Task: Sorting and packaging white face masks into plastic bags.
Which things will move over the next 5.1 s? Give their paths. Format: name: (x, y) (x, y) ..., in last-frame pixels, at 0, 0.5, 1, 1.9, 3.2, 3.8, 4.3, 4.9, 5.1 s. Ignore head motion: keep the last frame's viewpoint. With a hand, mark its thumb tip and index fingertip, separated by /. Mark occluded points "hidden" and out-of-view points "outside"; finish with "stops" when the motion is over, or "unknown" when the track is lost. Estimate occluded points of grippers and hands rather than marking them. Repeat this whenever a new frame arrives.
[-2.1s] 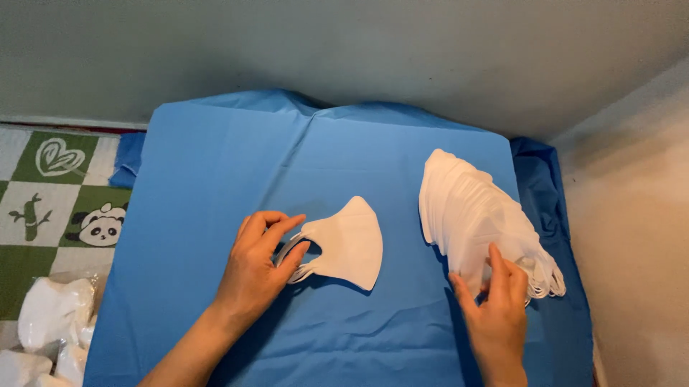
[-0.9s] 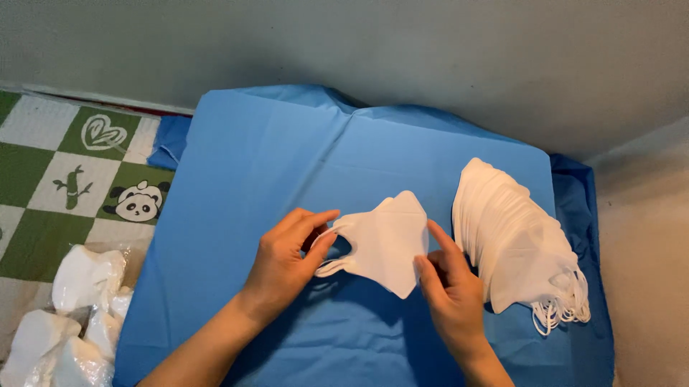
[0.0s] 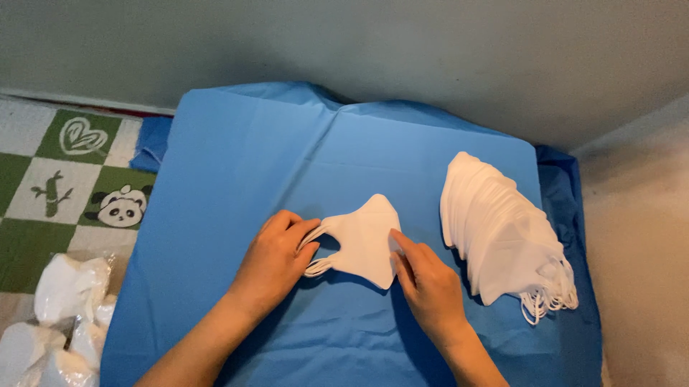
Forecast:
white face mask: (363, 241) (386, 234) (386, 234) (386, 234) hidden hidden hidden hidden hidden
white face mask: (512, 263) (508, 256) (503, 256) (402, 268) (368, 246) (368, 246) (368, 246) hidden hidden
white face mask: hidden hidden hidden (519, 259) (519, 259) (504, 255) (540, 278) (376, 248) (365, 247)
left hand: (312, 244)/(315, 223) (322, 244)/(313, 215) (321, 242)/(313, 215) (349, 283)/(348, 212) (322, 247)/(315, 216) (324, 249)/(322, 219) (325, 250)/(328, 222) (322, 250)/(331, 220) (317, 243)/(324, 220)
right hand: (396, 259)/(396, 232) (477, 278)/(519, 250) (501, 286)/(536, 254) (444, 307)/(449, 255) (487, 285)/(518, 253) (486, 288)/(514, 255) (544, 308)/(567, 280) (412, 264)/(418, 224) (400, 258)/(406, 223)

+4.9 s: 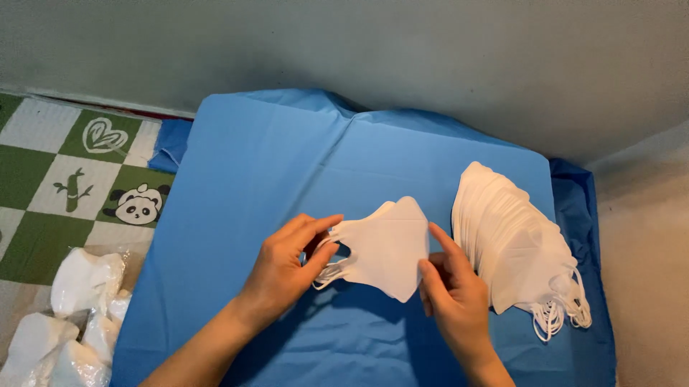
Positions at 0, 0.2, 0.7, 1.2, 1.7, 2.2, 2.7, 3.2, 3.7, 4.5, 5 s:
white face mask: (388, 248) (377, 246) (373, 249) (383, 245) (383, 245) (383, 245) hidden hidden hidden hidden hidden
white face mask: (524, 271) (524, 271) (524, 271) (516, 264) (508, 267) (460, 304) (378, 253) (372, 250) (371, 250) (379, 251) (379, 251)
white face mask: hidden hidden hidden hidden hidden hidden (519, 274) (519, 274) (519, 274) (506, 265) (514, 316)
left hand: (333, 250)/(343, 220) (328, 243)/(336, 220) (321, 245)/(327, 231) (328, 248)/(326, 222) (329, 247)/(327, 221) (359, 289)/(361, 220) (333, 247)/(339, 222) (329, 251)/(334, 226) (324, 250)/(331, 228) (334, 254)/(336, 218) (351, 271)/(353, 221)
right hand: (421, 266)/(428, 227) (410, 261)/(417, 226) (406, 267)/(402, 238) (491, 290)/(530, 264) (515, 303)/(539, 270) (532, 356)/(517, 317) (413, 270)/(414, 237) (408, 266)/(403, 239) (407, 271)/(407, 241) (476, 300)/(521, 266) (550, 379)/(529, 358)

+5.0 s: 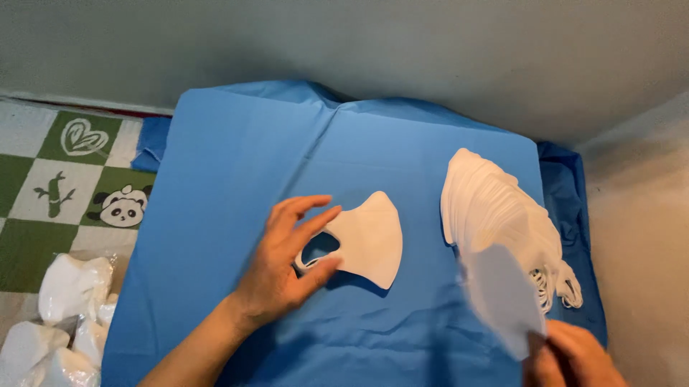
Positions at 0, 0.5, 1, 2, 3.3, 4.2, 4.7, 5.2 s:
white face mask: (504, 299) (370, 235) (364, 239) (368, 240) hidden hidden hidden hidden
white face mask: hidden (501, 254) (501, 254) (500, 248) (368, 239) (365, 245) stops
white face mask: hidden hidden hidden hidden (503, 255) (503, 255) (499, 252) (530, 276)
left hand: (339, 262)/(339, 211) (314, 241)/(321, 211) (310, 246)/(318, 221) (319, 248)/(315, 209) (311, 248)/(320, 220) (311, 251)/(308, 217) (314, 248)/(313, 216) (314, 253)/(317, 220)
right hand: (540, 358)/(519, 338) (402, 262)/(409, 227) (392, 265)/(393, 235) (464, 280)/(513, 243) (395, 267)/(400, 234) (435, 275)/(446, 247) (462, 278)/(507, 245) (533, 306)/(544, 294)

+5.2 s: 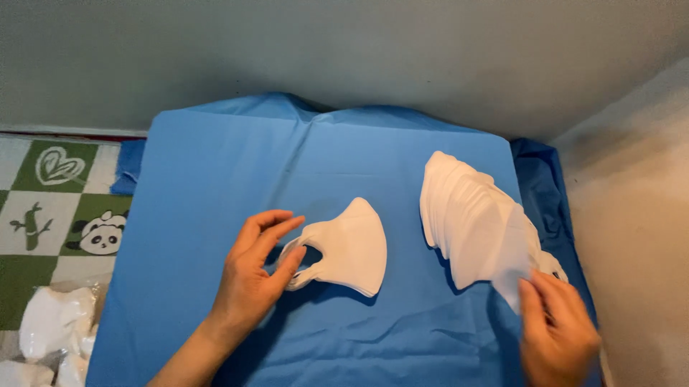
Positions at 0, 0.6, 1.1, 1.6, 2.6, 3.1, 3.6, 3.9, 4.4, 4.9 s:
white face mask: (515, 261) (349, 243) (338, 244) (339, 246) (348, 240) (348, 240) hidden hidden hidden hidden
white face mask: hidden (474, 245) (474, 245) (474, 245) (474, 235) (512, 257) (356, 242) (347, 244) stops
left hand: (301, 254)/(302, 222) (302, 254)/(306, 218) (289, 248)/(297, 222) (280, 258)/(297, 224) (303, 254)/(297, 217) (301, 249)/(294, 207) (290, 249)/(292, 214) (293, 251)/(298, 225) (293, 255)/(300, 228) (296, 254)/(291, 222)
right hand: (521, 290)/(531, 277) (382, 268)/(396, 217) (368, 261)/(367, 233) (370, 268)/(364, 240) (447, 270)/(489, 232) (511, 298)/(528, 275) (382, 267)/(399, 214) (373, 266)/(386, 223) (373, 269)/(380, 234) (445, 266)/(488, 229)

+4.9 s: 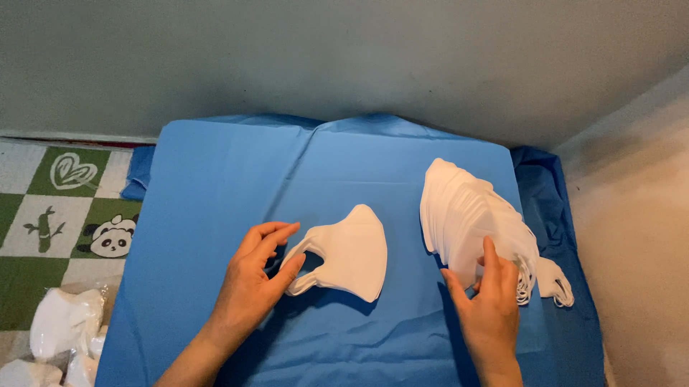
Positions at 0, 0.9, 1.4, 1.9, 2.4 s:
white face mask: (475, 245) (468, 242) (466, 242) (515, 267) (355, 245)
right hand: (446, 275)/(489, 238) (460, 287)/(490, 235) (461, 290)/(473, 241) (525, 304)/(541, 276) (390, 265)/(395, 226)

